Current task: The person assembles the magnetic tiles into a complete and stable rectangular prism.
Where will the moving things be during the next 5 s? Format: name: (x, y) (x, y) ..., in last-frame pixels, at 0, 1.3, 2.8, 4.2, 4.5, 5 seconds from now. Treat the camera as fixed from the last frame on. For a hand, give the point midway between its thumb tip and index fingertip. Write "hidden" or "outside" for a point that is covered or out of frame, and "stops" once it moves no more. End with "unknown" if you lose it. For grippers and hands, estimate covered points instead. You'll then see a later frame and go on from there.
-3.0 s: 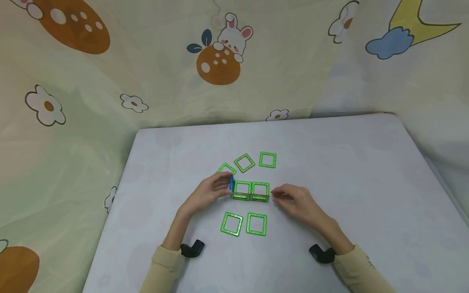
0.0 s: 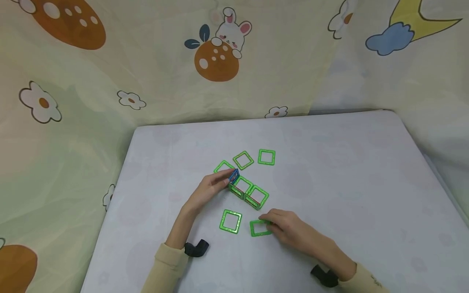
green square magnetic tile: (261, 228) (264, 216) (256, 214) (253, 217) stops
left hand: (234, 176) (238, 173) (243, 173) (247, 173) (245, 173) (241, 175)
right hand: (265, 227) (273, 216) (262, 214) (268, 200) (270, 191) (274, 179)

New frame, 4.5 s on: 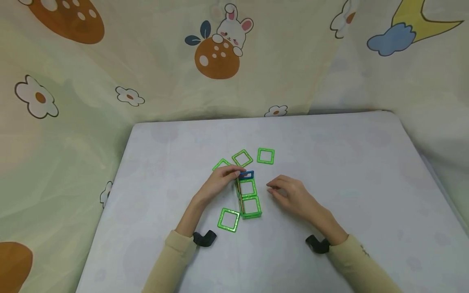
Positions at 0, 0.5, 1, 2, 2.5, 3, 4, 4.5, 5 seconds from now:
green square magnetic tile: (266, 155) (266, 155) (266, 155) (262, 156) (262, 158) (264, 159) (263, 175) (260, 181) (256, 183)
right hand: (269, 191) (273, 178) (272, 167) (263, 157) (265, 161) (266, 161) (264, 175) (261, 181) (258, 183)

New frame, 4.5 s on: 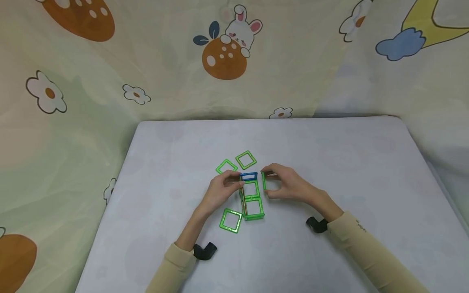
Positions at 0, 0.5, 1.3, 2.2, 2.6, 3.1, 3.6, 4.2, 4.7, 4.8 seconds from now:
right hand: (265, 183) (262, 185) (261, 184) (265, 175) (262, 167) (254, 161) (248, 161) (247, 164) stops

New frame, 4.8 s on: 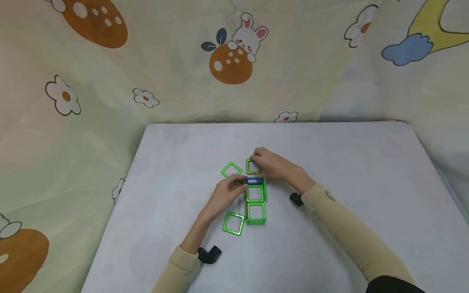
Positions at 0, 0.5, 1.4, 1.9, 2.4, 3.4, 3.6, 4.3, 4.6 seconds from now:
green and red square magnetic tile: (254, 166) (261, 164) (267, 170) (274, 177) (276, 191) (272, 207) (270, 210) (267, 209) (266, 209)
right hand: (255, 168) (262, 167) (266, 171) (274, 179) (278, 193) (275, 210) (274, 211) stops

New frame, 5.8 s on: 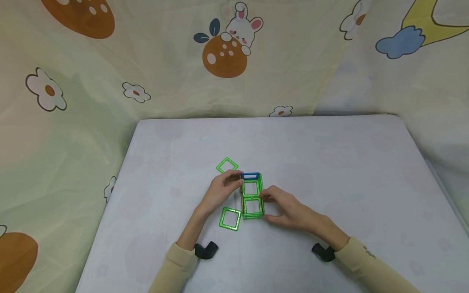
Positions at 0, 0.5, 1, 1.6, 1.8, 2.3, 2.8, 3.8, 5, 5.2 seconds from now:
right hand: (263, 208) (264, 208) (264, 208) (263, 218) (262, 219) (264, 218) (262, 202) (258, 196) unknown

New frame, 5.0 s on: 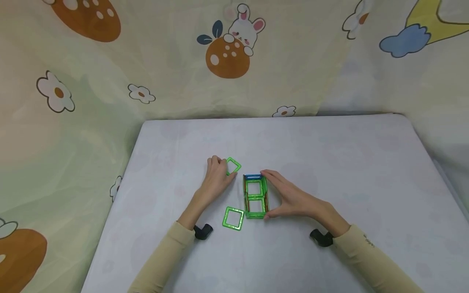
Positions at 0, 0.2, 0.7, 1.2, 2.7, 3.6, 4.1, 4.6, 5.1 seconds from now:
green square magnetic tile: (231, 166) (231, 167) (232, 169) (247, 176) (256, 183) stops
green square magnetic tile: (233, 218) (233, 218) (233, 218) (233, 218) (233, 218) (233, 218) (234, 217) (234, 217) (241, 206)
left hand: (233, 173) (232, 173) (234, 172) (247, 178) (257, 185) (239, 216) (238, 220) (237, 219) (244, 208)

